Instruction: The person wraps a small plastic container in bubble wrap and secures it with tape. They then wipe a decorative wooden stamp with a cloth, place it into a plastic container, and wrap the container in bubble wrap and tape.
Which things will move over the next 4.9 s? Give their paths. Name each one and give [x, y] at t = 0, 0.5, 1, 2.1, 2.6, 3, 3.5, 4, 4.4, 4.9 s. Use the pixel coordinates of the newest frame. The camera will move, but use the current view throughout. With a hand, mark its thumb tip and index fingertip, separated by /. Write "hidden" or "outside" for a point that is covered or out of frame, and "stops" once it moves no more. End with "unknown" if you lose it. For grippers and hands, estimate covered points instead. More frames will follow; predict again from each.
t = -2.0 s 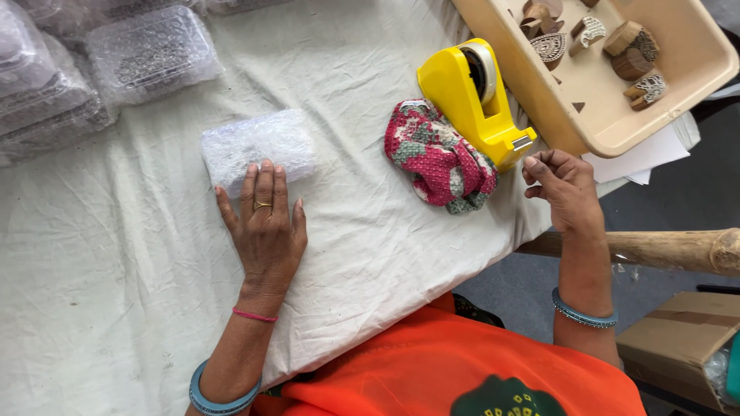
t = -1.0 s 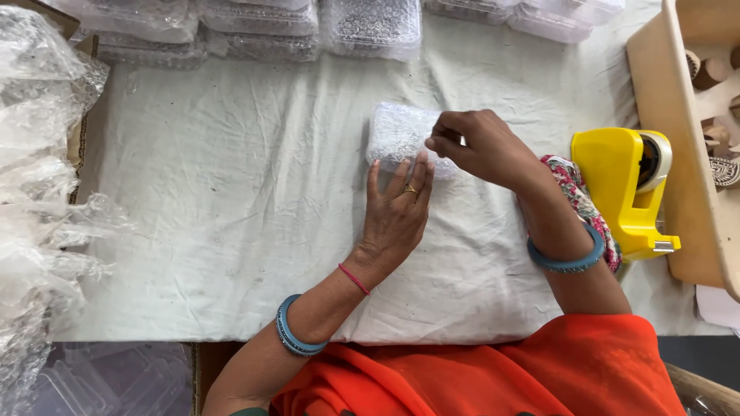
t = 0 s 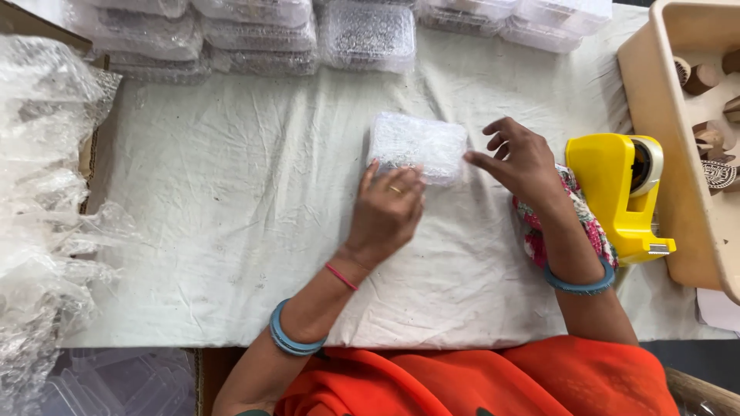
bubble-wrapped plastic container: [417, 149] [411, 124] [397, 141] [404, 141] [414, 147] [417, 147] [417, 127] [419, 93] [383, 10] outside
left hand: [415, 193]/[416, 177] [348, 125]/[343, 103] [328, 106]/[335, 87] [377, 125]/[365, 97] [345, 112]/[360, 85] [332, 108]/[355, 81] [395, 136]/[389, 112] [372, 128]/[384, 108] [386, 141]/[395, 132] [399, 148]/[399, 136]
right hand: [464, 156]/[489, 133] [453, 144]/[467, 114] [472, 105]/[459, 86] [457, 166]/[449, 156] [433, 175]/[454, 128] [431, 186]/[459, 126] [465, 153]/[493, 122] [461, 116]/[457, 102] outside [377, 29]/outside

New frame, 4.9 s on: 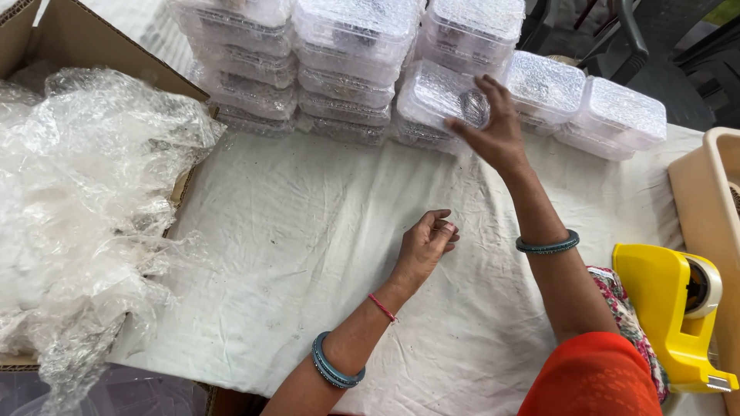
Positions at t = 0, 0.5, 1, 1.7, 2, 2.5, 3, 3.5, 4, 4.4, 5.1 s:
bubble-wrapped plastic container: [444, 99] [435, 98] [434, 99] [432, 100] [434, 99] [435, 99] [433, 98] [422, 158] [438, 183] [440, 98] [432, 98]
left hand: [450, 225]/[450, 213] [456, 231]/[454, 220] [455, 233]/[454, 222] [454, 235]/[453, 223] [454, 235]/[454, 224] [455, 233]/[454, 223] [454, 234]/[454, 223] [436, 206]/[420, 176] [400, 185]/[409, 169] [395, 181]/[407, 176] [416, 193]/[424, 191]
right hand: [445, 124]/[477, 80] [438, 139]/[448, 86] [424, 122]/[438, 86] [402, 130]/[411, 92] [441, 116]/[479, 79] [429, 131]/[477, 76] [425, 129]/[477, 88] [416, 195]/[469, 143] [463, 170]/[463, 161] [470, 104]/[462, 121] [472, 113]/[473, 113]

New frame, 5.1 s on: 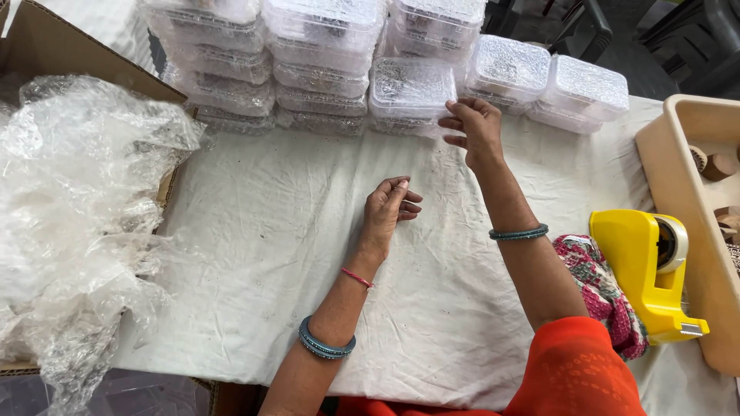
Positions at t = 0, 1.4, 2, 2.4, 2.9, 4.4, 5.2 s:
pink and green knitted cloth: [601, 292] [601, 292] [601, 292] [601, 292] [601, 292] [580, 325] [553, 253]
left hand: [403, 182]/[411, 180] [410, 190]/[418, 190] [407, 190]/[416, 189] [406, 190]/[414, 190] [407, 190]/[414, 190] [416, 202]/[418, 196] [180, 203]/[143, 166]
right hand: [451, 101]/[452, 102] [421, 115]/[436, 90] [463, 123]/[470, 99] [425, 117]/[456, 84] [412, 115]/[457, 90] [584, 339]/[562, 309] [527, 258]/[527, 229]

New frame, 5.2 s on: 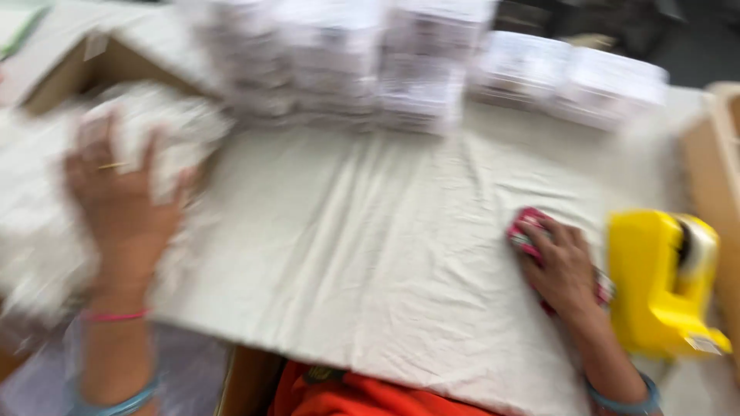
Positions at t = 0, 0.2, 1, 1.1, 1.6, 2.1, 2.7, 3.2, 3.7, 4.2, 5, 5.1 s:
pink and green knitted cloth: [546, 248] [543, 255] [557, 270] [563, 270] [567, 274] [567, 274] [535, 256] [426, 225] [448, 221] [457, 237] [448, 233] [459, 232]
carved leaf-shaped wooden stamp: hidden outside outside outside outside [670, 235] [438, 220] [432, 225] [426, 231] [435, 240] [427, 210] [436, 214]
right hand: [522, 253]/[523, 222] [521, 263]/[520, 231] [506, 275]/[524, 238] [514, 281]/[535, 241] outside [642, 260]/[664, 229] [517, 279]/[532, 232] [419, 246]/[423, 226] [438, 236]/[439, 223] [453, 238]/[460, 216] [431, 241]/[456, 212] [437, 237]/[464, 207]

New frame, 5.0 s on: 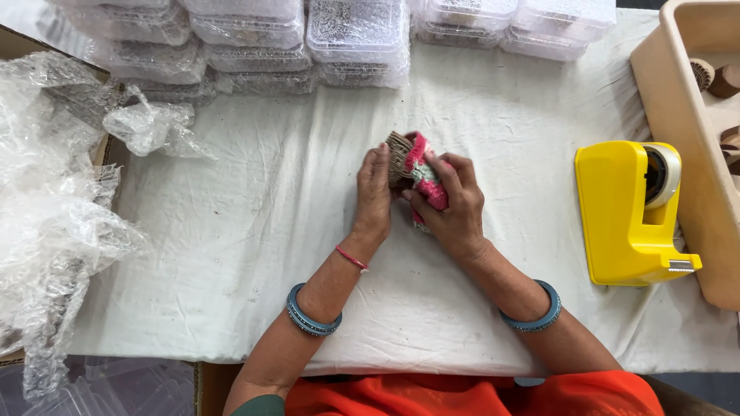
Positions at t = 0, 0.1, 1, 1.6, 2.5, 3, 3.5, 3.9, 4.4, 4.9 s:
pink and green knitted cloth: [424, 178] [436, 174] [434, 175] [438, 193] [439, 192] [444, 171] [443, 167] [455, 164] [436, 155] [438, 176]
carved leaf-shaped wooden stamp: [399, 158] [409, 160] [396, 152] [417, 148] [415, 152] [417, 162] [417, 156] [400, 158] [407, 182] [405, 167]
left hand: [382, 148]/[399, 153] [390, 152]/[402, 157] [379, 148]/[381, 135] [396, 154]/[407, 124] [427, 175]/[412, 123] [428, 181]/[416, 128] [422, 165]/[415, 140] [381, 141]/[411, 143] [394, 147]/[423, 165] [378, 141]/[405, 154]
right hand: [408, 190]/[429, 154] [413, 185]/[437, 147] [431, 184]/[428, 158] [422, 176]/[423, 177] [440, 185]/[428, 162] [457, 169]/[450, 147] [453, 172]/[444, 152] [455, 176]/[448, 155] [422, 189]/[414, 170] [430, 176]/[434, 150]

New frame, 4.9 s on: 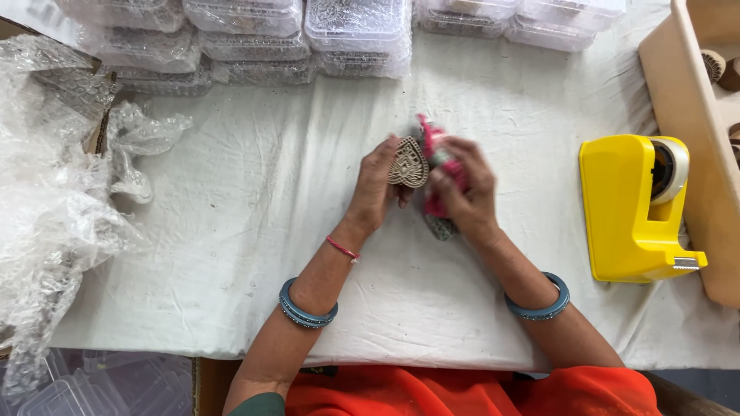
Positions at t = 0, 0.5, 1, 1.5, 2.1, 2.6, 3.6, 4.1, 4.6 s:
carved leaf-shaped wooden stamp: [408, 163] [414, 153] [405, 139] [416, 154] [393, 149] [419, 147] [413, 151] [408, 147] [418, 151]
left hand: [382, 136]/[408, 150] [401, 147]/[401, 134] [389, 139]/[387, 133] [398, 142]/[401, 138] [368, 133]/[376, 133] [407, 152]/[400, 143] [395, 149]/[388, 157] [405, 154]/[392, 137] [393, 139]/[404, 133]
right hand: [433, 173]/[438, 147] [435, 165]/[448, 153] [434, 186]/[427, 164] [445, 176]/[444, 152] [438, 170]/[448, 146] [433, 166]/[444, 135] [412, 180]/[442, 134] [421, 176]/[436, 143] [421, 173]/[443, 140]

